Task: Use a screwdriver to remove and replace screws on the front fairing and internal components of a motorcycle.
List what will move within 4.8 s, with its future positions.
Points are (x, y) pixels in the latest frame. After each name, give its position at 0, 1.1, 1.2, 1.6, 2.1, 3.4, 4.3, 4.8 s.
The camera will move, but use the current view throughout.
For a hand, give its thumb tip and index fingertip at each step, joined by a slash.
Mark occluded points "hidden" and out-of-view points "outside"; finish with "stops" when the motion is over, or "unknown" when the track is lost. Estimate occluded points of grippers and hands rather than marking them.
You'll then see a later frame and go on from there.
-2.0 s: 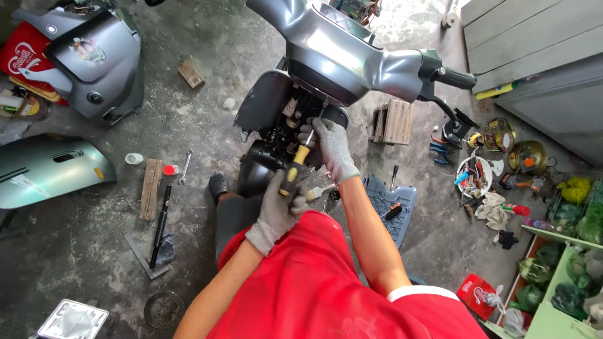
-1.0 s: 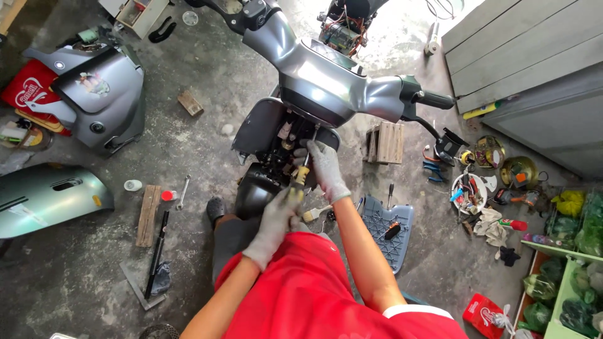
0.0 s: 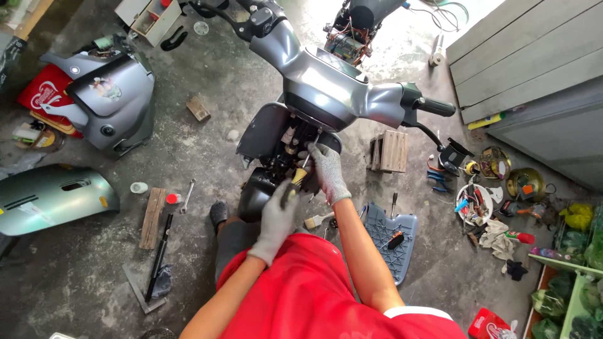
yellow and black screwdriver: (300, 175) (299, 173) (299, 173) (300, 173) (300, 175) (300, 174) (268, 156) (267, 156)
left hand: (290, 191)/(298, 193) (294, 195)/(290, 182) (290, 192)/(291, 186) (282, 190)/(299, 198) (288, 187)/(299, 190) (295, 186)/(294, 181) (258, 168)/(265, 162) (254, 166)/(263, 164)
right hand: (309, 145)/(303, 147) (319, 136)/(326, 131) (319, 136)/(326, 131) (319, 135)/(325, 131) (319, 139)/(326, 136) (318, 138)/(326, 135) (277, 134)/(273, 135) (275, 131)/(272, 131)

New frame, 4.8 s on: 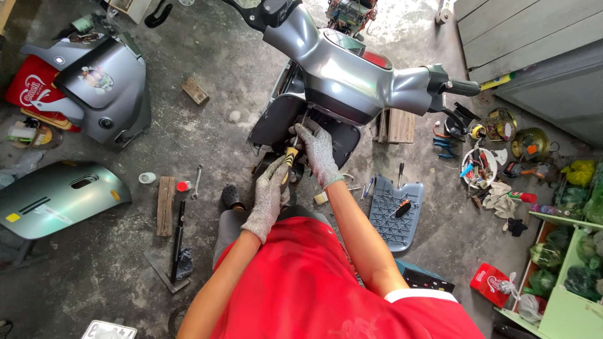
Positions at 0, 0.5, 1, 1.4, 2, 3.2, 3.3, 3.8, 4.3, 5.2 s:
yellow and black screwdriver: (292, 153) (298, 152) (309, 156) (310, 191) (212, 203) (309, 219) (314, 214) (327, 208) (350, 208) (332, 206)
left hand: (282, 165)/(289, 161) (298, 167)/(292, 159) (315, 172)/(305, 157) (304, 207)/(300, 205) (216, 217)/(211, 211) (307, 229)/(299, 226) (313, 223)/(307, 222) (326, 217)/(319, 211) (355, 217)/(344, 214) (336, 211)/(331, 207)
right hand: (298, 125)/(294, 124) (307, 130)/(300, 132) (329, 230)/(328, 228) (286, 323)/(282, 323) (329, 313)/(326, 311) (420, 288)/(416, 282) (410, 293)/(406, 289) (421, 290)/(414, 286) (389, 228)/(387, 227) (341, 198)/(343, 201)

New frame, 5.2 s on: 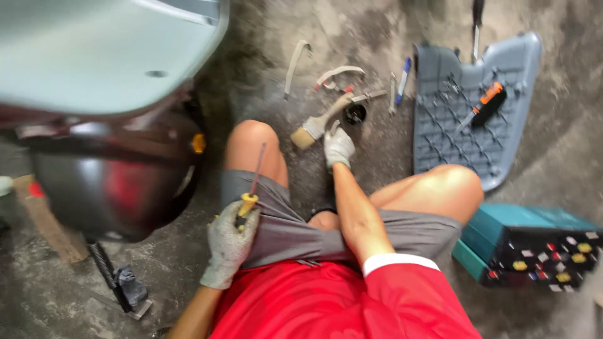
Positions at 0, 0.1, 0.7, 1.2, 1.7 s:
yellow and black screwdriver: (249, 201) (253, 200) (252, 212) (233, 220) (235, 215)
left hand: (259, 211)/(249, 203) (262, 213)/(253, 204) (257, 225)/(245, 207) (238, 234)/(222, 216) (241, 231)/(228, 214)
right hand: (326, 133)/(334, 135) (327, 138)/(335, 140) (322, 127)/(331, 125) (225, 157)/(245, 116) (224, 145)/(241, 114)

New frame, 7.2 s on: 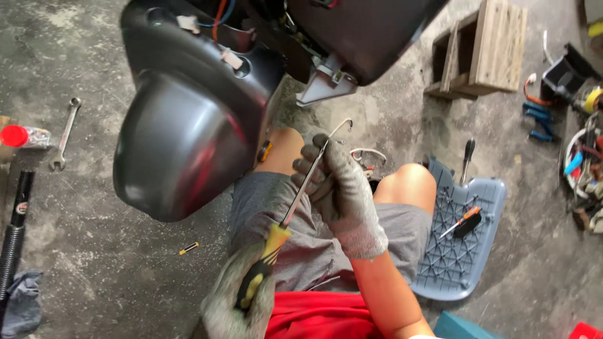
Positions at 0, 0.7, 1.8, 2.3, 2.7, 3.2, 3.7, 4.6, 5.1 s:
yellow and black screwdriver: (277, 235) (273, 192) (272, 187) (276, 181) (276, 186) (276, 189) (268, 183) (269, 184) (274, 194)
right hand: (336, 146)/(322, 146) (322, 116)/(315, 109) (302, 138)/(287, 139) (302, 133)/(284, 126) (301, 134)/(290, 143) (305, 137)/(291, 136) (304, 124)/(364, 70) (307, 117)/(350, 71) (306, 117)/(349, 73)

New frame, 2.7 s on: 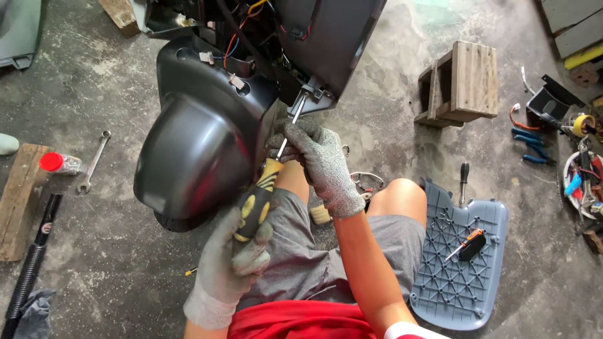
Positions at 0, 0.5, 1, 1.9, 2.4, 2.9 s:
left hand: (237, 216)/(264, 207) (241, 209)/(262, 205) (227, 206)/(254, 209) (265, 211)/(251, 181) (256, 202)/(263, 198) (267, 208)/(245, 180)
right hand: (289, 128)/(282, 139) (293, 131)/(282, 134) (292, 122)/(332, 75) (295, 119)/(324, 80) stops

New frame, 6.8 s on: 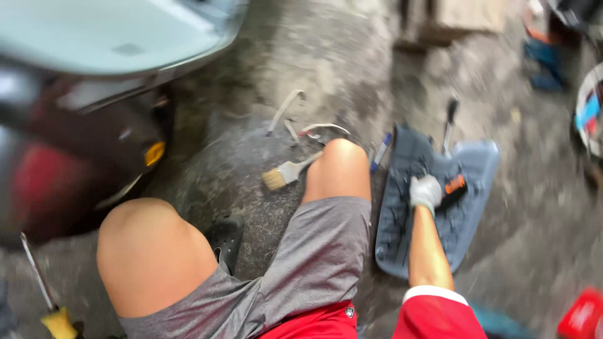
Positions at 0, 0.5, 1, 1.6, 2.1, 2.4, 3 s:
yellow and black screwdriver: hidden hidden hidden (0, 179) (33, 230) outside outside
right hand: (412, 178)/(422, 183) (416, 155)/(432, 166) (408, 159)/(422, 168) (410, 144)/(426, 152) (410, 137)/(425, 147) (406, 131)/(420, 143) (331, 147)/(333, 145)

